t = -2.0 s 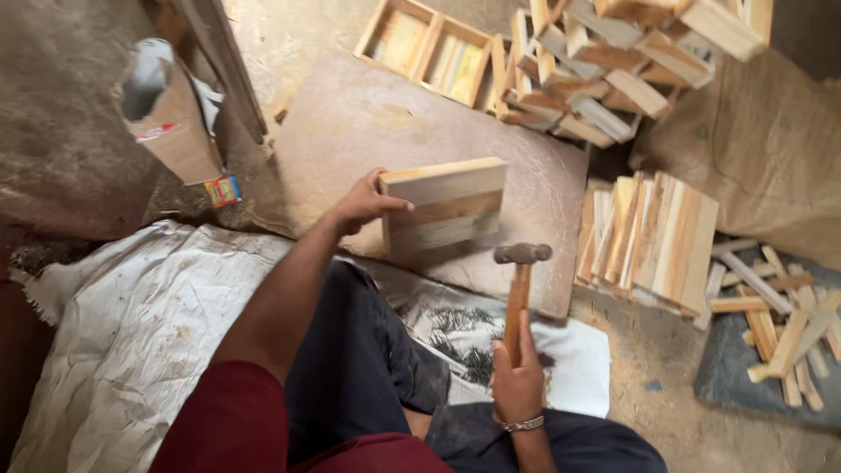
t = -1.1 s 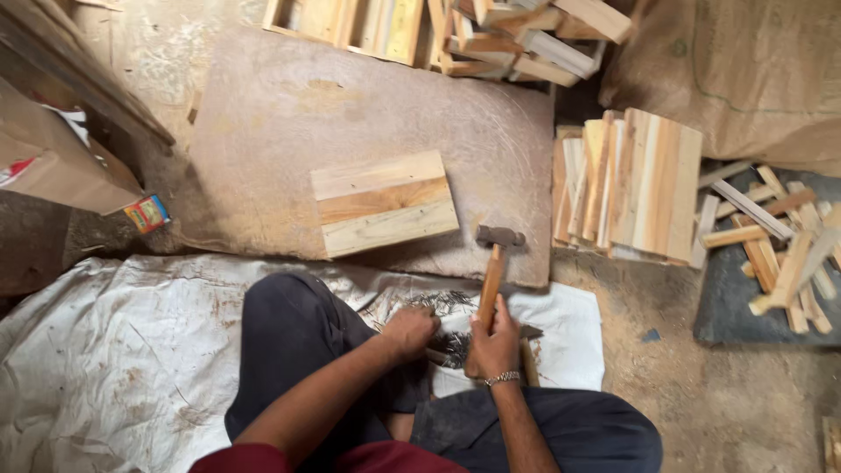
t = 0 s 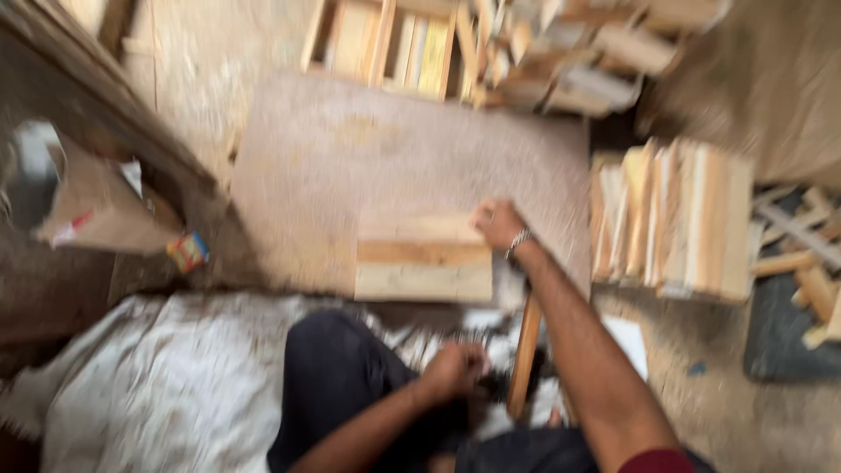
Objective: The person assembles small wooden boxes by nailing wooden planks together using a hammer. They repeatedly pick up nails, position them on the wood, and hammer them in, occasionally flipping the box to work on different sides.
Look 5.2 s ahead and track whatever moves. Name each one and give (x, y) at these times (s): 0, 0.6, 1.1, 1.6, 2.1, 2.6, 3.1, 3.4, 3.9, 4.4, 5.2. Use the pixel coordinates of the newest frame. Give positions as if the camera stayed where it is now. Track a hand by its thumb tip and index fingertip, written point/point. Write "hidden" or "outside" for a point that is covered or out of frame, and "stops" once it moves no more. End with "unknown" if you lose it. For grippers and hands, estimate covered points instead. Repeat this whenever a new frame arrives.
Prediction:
ball-peen hammer with wooden handle: (530, 328) (530, 328) (530, 328) (526, 324) (524, 281) (512, 250) (558, 227) (483, 244) (525, 257) (545, 328) (445, 353)
left hand: (495, 365)/(497, 362) (432, 234)/(442, 224) (436, 221)/(440, 215) (439, 218)/(444, 215) (448, 224)/(446, 199) (450, 227)/(436, 184) (436, 218)/(425, 174) (437, 211)/(428, 177) (436, 207)/(425, 184) (482, 347)/(482, 335) (482, 378)/(482, 371)
right hand: (468, 220)/(476, 213) (459, 230)/(446, 222) (468, 243)/(472, 221) (500, 362)/(510, 356) (502, 328)/(533, 289) (488, 300)/(512, 259) (518, 289)/(548, 264) (487, 288)/(507, 248) (509, 302)/(535, 271) (516, 332)/(538, 307) (461, 254)/(459, 240)

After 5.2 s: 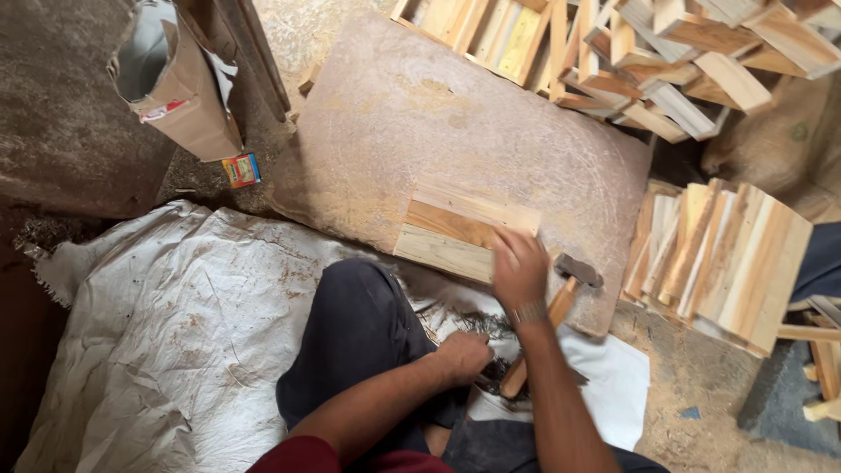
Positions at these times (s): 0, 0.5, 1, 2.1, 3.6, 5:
ball-peen hammer with wooden handle: (556, 313) (556, 313) (556, 313) (591, 310) (571, 200) (572, 344)
small dark nail: hidden (490, 355) (428, 229) (427, 193) hidden hidden
left hand: (486, 366)/(487, 360) (501, 363)/(512, 362) (433, 227)/(438, 223) (438, 186)/(440, 177) (428, 185)/(423, 145) (419, 201)/(394, 185)
right hand: (501, 242)/(502, 228) (446, 202)/(450, 194) (439, 202)/(444, 190) (530, 340)/(545, 323) (487, 259)/(514, 227) (497, 353)/(534, 327)

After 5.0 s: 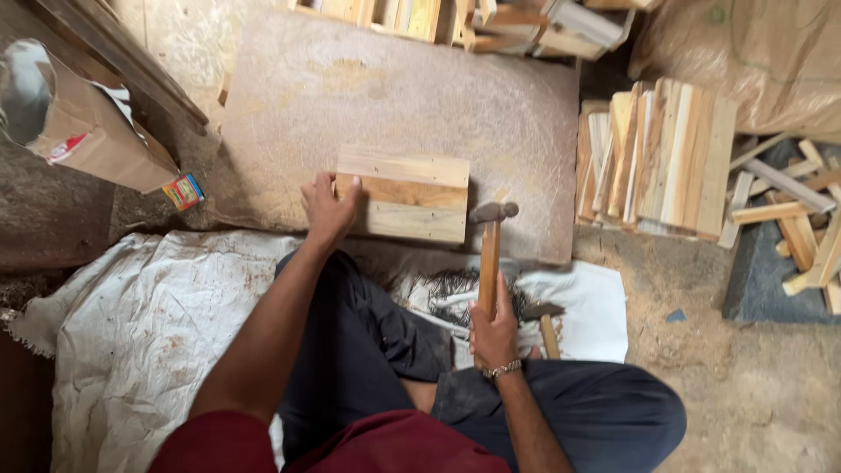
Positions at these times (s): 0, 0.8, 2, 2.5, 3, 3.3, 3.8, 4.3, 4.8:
small wooden box with striped plank bottom: (401, 194) (362, 119) outside outside stops
ball-peen hammer with wooden handle: (489, 263) (486, 224) (483, 219) (485, 212) (482, 212) (480, 212) (480, 229) (502, 235) (502, 235)
open rectangular wooden frame: hidden outside hidden hidden outside outside outside (512, 178) (515, 329)
left hand: (364, 179)/(337, 171) (377, 182)/(376, 173) (389, 33)/(394, 33) outside outside outside (429, 30)/(447, 54) (356, 227)/(379, 222) (395, 277)/(415, 260)
right hand: (472, 303)/(504, 271) (471, 244)/(497, 221) (450, 255)/(490, 223) (447, 245)/(488, 212) (444, 240)/(484, 204) (443, 237)/(480, 203) (451, 257)/(484, 228) (516, 264)/(525, 252) (597, 287)/(569, 233)

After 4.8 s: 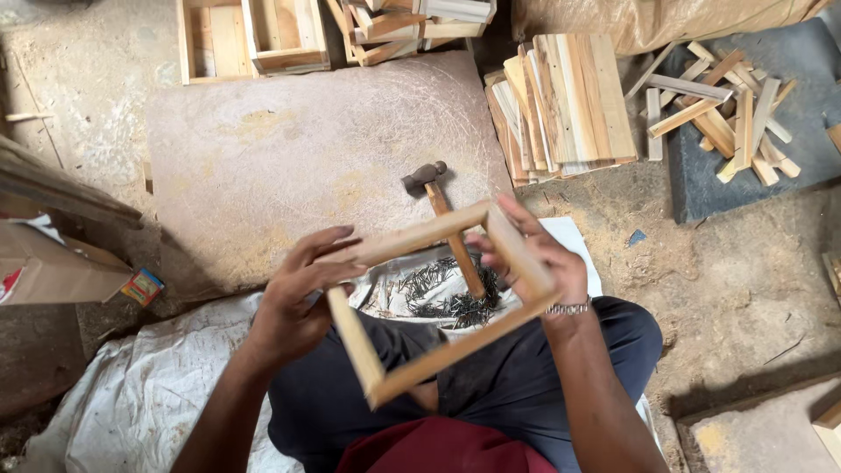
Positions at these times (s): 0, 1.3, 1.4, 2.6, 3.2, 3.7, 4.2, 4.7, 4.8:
open rectangular wooden frame: (440, 297) (344, 201) (340, 203) (277, 199) stops
flat panel of joined wooden slats: (583, 99) (583, 99) (583, 99) (365, 183) (350, 268) (357, 274) (371, 276) (328, 206) (328, 207)
left hand: (353, 290)/(363, 269) (286, 228)/(266, 219) (290, 235)/(270, 227) (260, 236)/(264, 228) (290, 254)/(300, 237) (299, 256)/(305, 246) (280, 249)/(306, 236) (252, 215)/(270, 205) (267, 224)/(268, 213)
right hand: (532, 236)/(497, 197) (453, 174)/(480, 135) (494, 159)/(534, 114) (411, 264)/(412, 171) (460, 272)/(390, 284) (463, 275)/(392, 288) (471, 285)/(399, 289) (396, 263)/(343, 200) (400, 253)/(345, 200)

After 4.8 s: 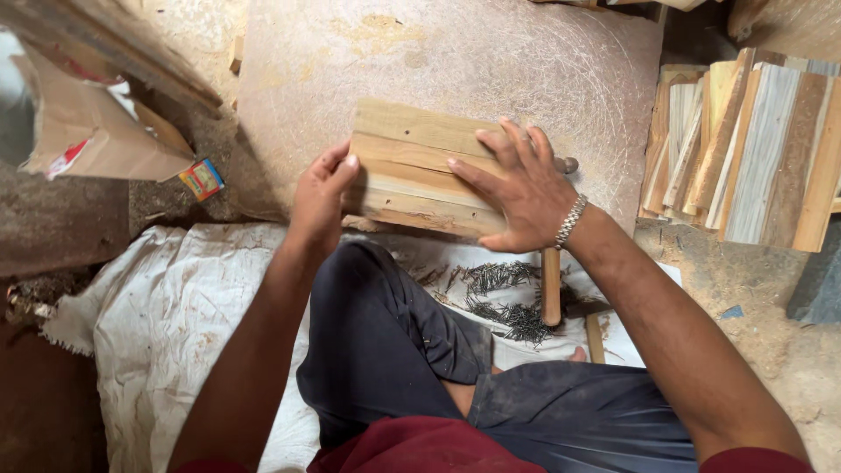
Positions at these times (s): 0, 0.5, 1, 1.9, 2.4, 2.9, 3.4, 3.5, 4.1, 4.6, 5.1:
ball-peen hammer with wooden handle: (551, 260) (551, 260) (551, 260) (568, 225) (552, 215) (524, 259) (570, 193) (527, 189) (532, 152) (415, 132) (531, 176)
left hand: (356, 161)/(357, 145) (370, 181)/(358, 155) (359, 158)/(356, 142) (452, 171)/(432, 116) (450, 158)/(439, 110) (455, 157)/(446, 110) (455, 157)/(446, 114) (455, 156)/(446, 112) (465, 160)/(467, 134) (471, 185)/(483, 145) (472, 182)/(482, 144)
right hand: (488, 247)/(454, 167) (465, 231)/(505, 187) (458, 228)/(495, 196) (525, 283)/(557, 264) (520, 284)/(531, 260) (510, 316)/(537, 291) (542, 252)/(569, 230) (528, 236)/(559, 213) (520, 225)/(547, 190) (444, 194)/(455, 141) (520, 237)/(549, 201)

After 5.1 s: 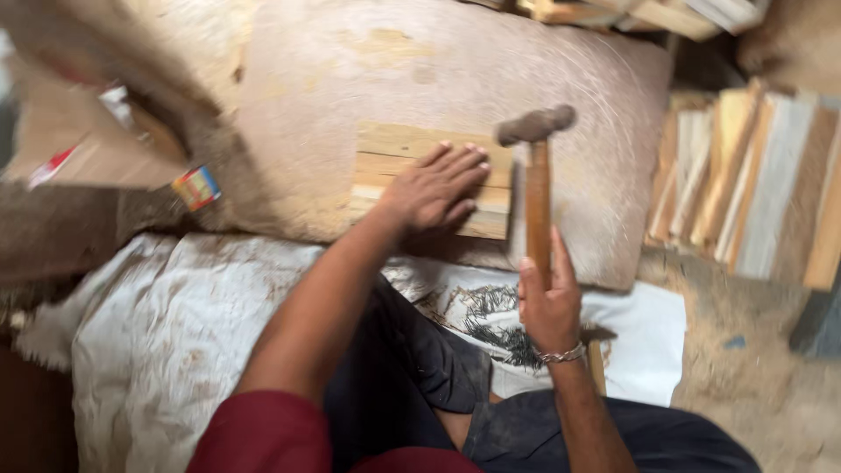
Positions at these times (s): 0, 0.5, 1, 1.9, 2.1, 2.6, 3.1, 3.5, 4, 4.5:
ball-peen hammer with wooden handle: (537, 197) (571, 238) stops
flat panel of joined wooden slats: (432, 180) (432, 180) (431, 181) (459, 182) (453, 181) (462, 179) (455, 178) (443, 182) (425, 196) (426, 191)
left hand: (476, 201)/(487, 162) (348, 151)/(312, 125) (340, 161)/(338, 144) (416, 180)/(403, 129) (447, 174)/(434, 127) (450, 180)/(441, 138) (453, 180)/(445, 139) (460, 178)/(452, 135) unknown
right hand: (524, 259)/(555, 223) (493, 260)/(525, 236) (452, 247)/(485, 224) (453, 249)/(483, 226) (454, 250)/(482, 227) (464, 255)/(483, 237) (459, 258)/(478, 242) (463, 257)/(482, 242) (477, 242)/(495, 227) (476, 248)/(497, 230)

